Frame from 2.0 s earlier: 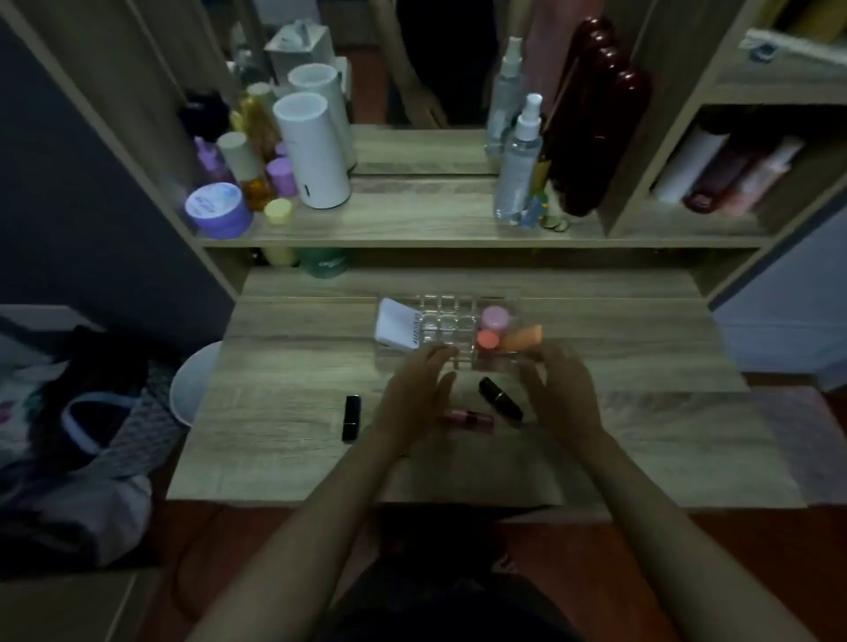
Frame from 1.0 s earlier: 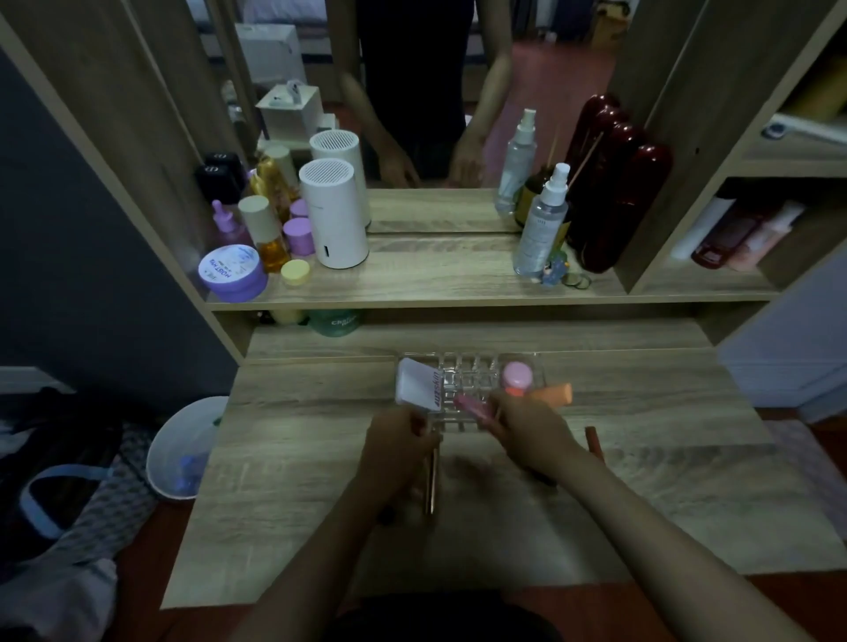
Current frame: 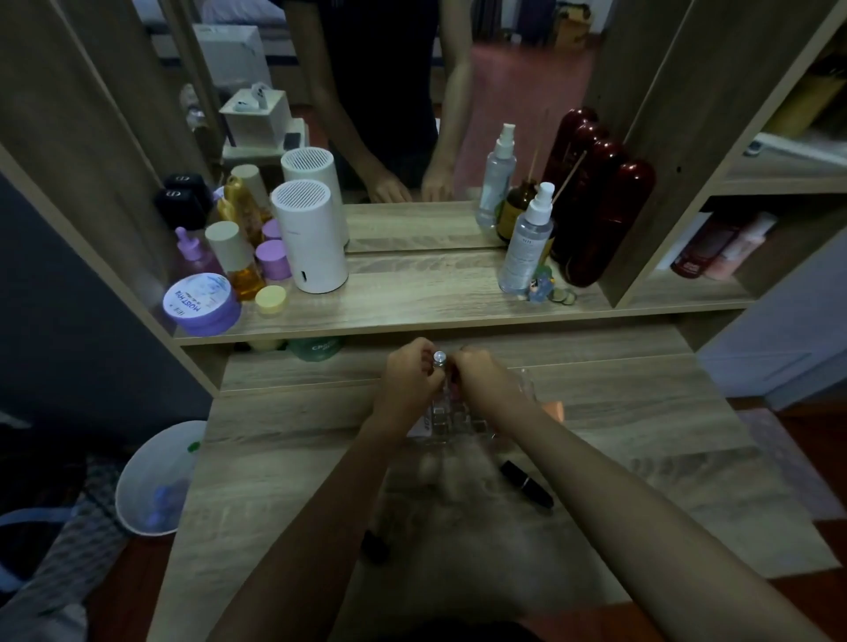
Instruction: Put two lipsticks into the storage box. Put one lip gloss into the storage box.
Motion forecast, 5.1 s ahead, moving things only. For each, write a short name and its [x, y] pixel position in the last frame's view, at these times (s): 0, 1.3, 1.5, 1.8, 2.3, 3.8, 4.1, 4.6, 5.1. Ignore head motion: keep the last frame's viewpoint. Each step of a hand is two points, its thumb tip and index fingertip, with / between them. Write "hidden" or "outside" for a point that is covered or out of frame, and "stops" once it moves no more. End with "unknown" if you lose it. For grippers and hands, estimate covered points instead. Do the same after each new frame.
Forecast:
orange-brown lip gloss tube: hidden [589, 490] [594, 500] [609, 445] [508, 373] [478, 374] stops
square black lipstick: [375, 545] [375, 545] [375, 545] [375, 545] [375, 545] [371, 536] [381, 511] [426, 401] [442, 399]
rounded black lipstick with silver band: [527, 484] [527, 484] [527, 484] [527, 484] [527, 484] [527, 484] [527, 484] [516, 474] [471, 397]
left hand: [441, 367]/[438, 360] [368, 481]/[369, 461] [363, 480]/[365, 460] [365, 484]/[365, 466] [360, 484]/[362, 462] [350, 541]/[353, 520] [365, 515]/[371, 497] [414, 402]/[410, 385] [441, 400]/[439, 388]
right hand: [457, 376]/[451, 374] [589, 498]/[591, 474] [595, 498]/[595, 459] [601, 449]/[616, 408] [510, 391]/[506, 378] [504, 374]/[503, 343] [544, 482]/[537, 464] [535, 483]/[527, 470] [480, 394]/[476, 385]

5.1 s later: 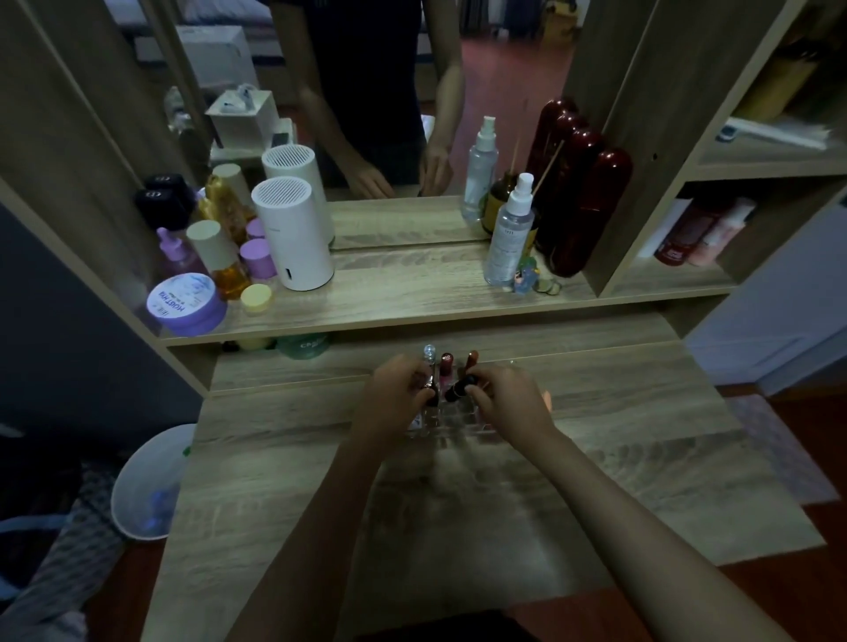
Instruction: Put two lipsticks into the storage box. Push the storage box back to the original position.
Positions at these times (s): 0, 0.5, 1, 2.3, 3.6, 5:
slim gold lipstick with silver top: [430, 360] [430, 360] [430, 360] [430, 360] [429, 371] [606, 349]
pink lipstick tube: [446, 367] [446, 367] [446, 367] [446, 367] [448, 373] [628, 353]
orange-brown lip gloss tube: [470, 363] [470, 363] [470, 363] [470, 363] [469, 370] [652, 349]
square black lipstick: [430, 390] [422, 393] [432, 390] [432, 390] [436, 399] [628, 373]
rounded black lipstick with silver band: [461, 388] [449, 389] [448, 389] [448, 389] [453, 395] [651, 370]
clear cosmetics storage box: [453, 405] [453, 405] [453, 405] [453, 405] [455, 407] [640, 384]
left hand: [430, 391]/[428, 379] [433, 401]/[430, 392] [429, 371]/[421, 364] [427, 367]/[411, 331] [379, 450]/[379, 427] [570, 420]/[564, 401]
right hand: [469, 384]/[465, 375] [450, 386]/[448, 383] [457, 369]/[459, 371] [498, 340]/[494, 331] [566, 400]/[537, 410] [737, 374]/[691, 386]

